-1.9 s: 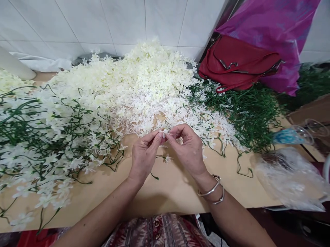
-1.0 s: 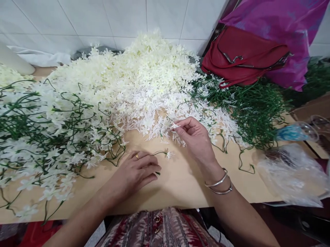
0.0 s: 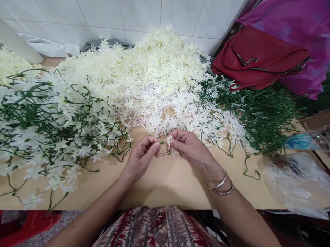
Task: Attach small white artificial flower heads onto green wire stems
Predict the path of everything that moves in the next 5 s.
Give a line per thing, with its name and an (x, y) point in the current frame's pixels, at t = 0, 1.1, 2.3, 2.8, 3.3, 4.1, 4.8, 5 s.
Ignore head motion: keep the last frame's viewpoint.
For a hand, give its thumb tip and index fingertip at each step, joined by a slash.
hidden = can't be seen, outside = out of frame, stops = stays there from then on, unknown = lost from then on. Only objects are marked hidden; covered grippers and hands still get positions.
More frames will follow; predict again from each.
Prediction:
green wire stem with white blossom: (162, 153) (162, 160) (160, 161) (159, 163) hidden hidden hidden hidden
small white flower head: (169, 141) (166, 147) (165, 146) (164, 144) hidden hidden hidden hidden
left hand: (161, 142)/(159, 146) (163, 146)/(163, 153) (163, 147)/(163, 150) (161, 145)/(162, 148) (103, 136)/(70, 113) (158, 130)/(150, 113) (157, 116)/(160, 115) (157, 117)/(161, 112)
right hand: (168, 141)/(169, 142) (164, 146)/(168, 148) (163, 146)/(167, 148) (164, 143)/(166, 143) (171, 137)/(171, 137) (171, 127)/(169, 122) (171, 126)/(167, 129) (183, 118)/(183, 117)

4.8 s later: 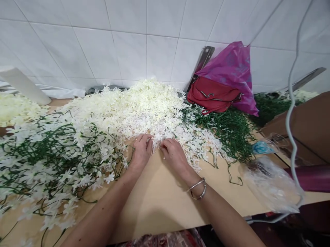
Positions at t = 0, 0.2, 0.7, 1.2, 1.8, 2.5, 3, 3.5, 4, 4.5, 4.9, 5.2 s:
forked green wire stem: hidden hidden hidden (156, 162) (146, 176) (146, 175) (146, 175) (146, 175) (146, 175) (146, 175) (146, 175) hidden
small white flower head: hidden hidden hidden (162, 167) (158, 165) (152, 163) (145, 156) (156, 155) (151, 160) (146, 160) (149, 151) (156, 152)
left hand: (150, 139)/(153, 138) (151, 140)/(154, 135) (160, 143)/(163, 135) (152, 154)/(154, 148) (137, 183)/(147, 184) (149, 163)/(149, 163) (149, 155)/(145, 158) (159, 154)/(154, 159) (154, 154)/(150, 159) (147, 156)/(146, 158) (150, 151)/(149, 149) (156, 155)/(157, 149)
right hand: (163, 147)/(160, 150) (171, 139)/(171, 138) (167, 145)/(164, 148) (171, 142)/(168, 144) (169, 151)/(166, 153) (160, 161)/(159, 162) (156, 159)/(154, 163) (159, 153)/(158, 150) (167, 146)/(167, 148) (164, 150)/(162, 153) (162, 153)/(161, 155) (161, 155)/(160, 157)

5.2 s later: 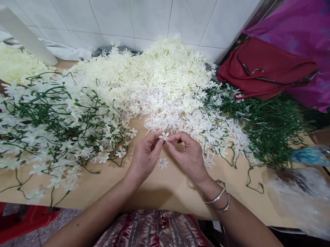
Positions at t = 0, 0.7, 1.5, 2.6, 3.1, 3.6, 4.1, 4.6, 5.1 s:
forked green wire stem: hidden hidden (148, 158) (160, 154) (158, 158) stops
small white flower head: (164, 137) (168, 137) (173, 136) (166, 143) (167, 148) (163, 147) stops
left hand: (164, 140)/(166, 134) (166, 145)/(167, 135) (144, 156)/(149, 154) (164, 142)/(161, 143) (160, 148)/(160, 149) (161, 148)/(159, 152) (160, 149)/(159, 152) (159, 148)/(158, 149) (160, 149)/(160, 152)
right hand: (169, 142)/(169, 144) (169, 139)/(169, 137) (174, 137)/(177, 137) (167, 142)/(169, 142) (167, 147)/(168, 149) (161, 146)/(165, 150) (159, 147)/(163, 150) (165, 143)/(163, 141) (162, 147)/(165, 149)

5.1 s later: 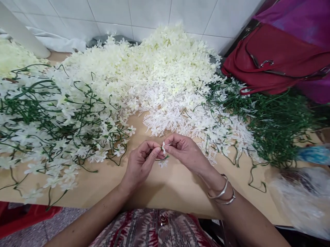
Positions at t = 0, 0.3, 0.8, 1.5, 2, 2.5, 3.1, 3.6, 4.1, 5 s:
forked green wire stem: (159, 158) (158, 162) (150, 172) hidden hidden hidden hidden hidden (140, 152) (145, 154)
small white flower head: (164, 147) (163, 147) (155, 159) hidden hidden hidden hidden hidden hidden (152, 150)
small white flower head: (163, 163) (163, 163) (163, 163) (163, 156) (162, 156) (165, 147) (169, 135) (173, 136) (175, 138) (178, 132)
left hand: (160, 147)/(160, 150) (159, 148)/(158, 150) (149, 160)/(149, 161) (166, 155)/(168, 157) (156, 144)/(158, 138) (163, 152)/(165, 153) (167, 134)/(169, 130) (170, 137)/(173, 132) (173, 147)/(177, 133) (143, 151)/(145, 148)
right hand: (162, 146)/(165, 148) (162, 146)/(164, 145) (165, 140)/(165, 146) (179, 131)/(178, 133) (176, 133)/(177, 134) (175, 133)/(175, 134) (173, 138)/(173, 138) (174, 137)/(176, 139) (175, 136)/(174, 130) (176, 130)/(180, 133)

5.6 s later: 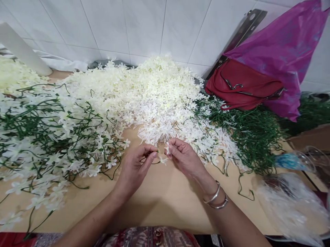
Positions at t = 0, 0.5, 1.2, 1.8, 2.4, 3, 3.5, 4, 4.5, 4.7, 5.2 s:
forked green wire stem: (155, 162) (155, 167) (153, 167) (153, 166) (153, 167) (151, 172) (153, 165) stops
small white flower head: (163, 161) (165, 167) (163, 166) (163, 163) (164, 166) (161, 173) (164, 165) (164, 164) (165, 166) (164, 167) (164, 164)
small white flower head: (168, 148) (163, 153) (158, 154) (159, 153) (160, 155) (157, 153) (160, 152) (162, 154) (161, 154) (160, 155) (159, 152)
left hand: (154, 153)/(156, 152) (158, 155)/(159, 154) (158, 155)/(158, 156) (156, 154)/(157, 153) (157, 155)/(158, 158) (156, 154)/(157, 157) (155, 153)/(158, 153) (155, 154)/(158, 153) (158, 157)/(161, 157) (158, 156)/(161, 158) (156, 155)/(159, 153)
right hand: (167, 145)/(167, 148) (162, 151)/(164, 155) (157, 151)/(161, 156) (159, 152)/(160, 152) (159, 153)/(162, 156) (156, 152)/(159, 154) (159, 154)/(160, 152) (161, 153)/(163, 155) (161, 155)/(164, 154) (159, 155)/(163, 156) (158, 152)/(163, 152)

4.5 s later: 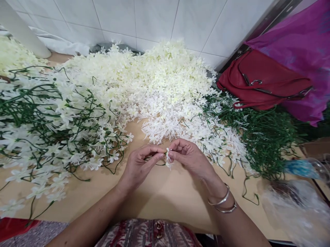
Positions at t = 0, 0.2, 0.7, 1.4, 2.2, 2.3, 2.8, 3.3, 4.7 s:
left hand: (163, 155)/(165, 155) (163, 154)/(166, 156) (161, 152)/(164, 150) (162, 153)/(164, 154) (162, 153)/(162, 156) (162, 153)/(163, 156) (160, 151)/(161, 150) (162, 153)/(163, 153) (96, 112)/(61, 69)
right hand: (167, 153)/(170, 152) (165, 153)/(169, 154) (164, 150)/(168, 150) (166, 153)/(167, 153) (164, 151)/(167, 154) (163, 150)/(166, 154) (169, 148)/(165, 145) (165, 151)/(166, 154) (170, 147)/(168, 146)

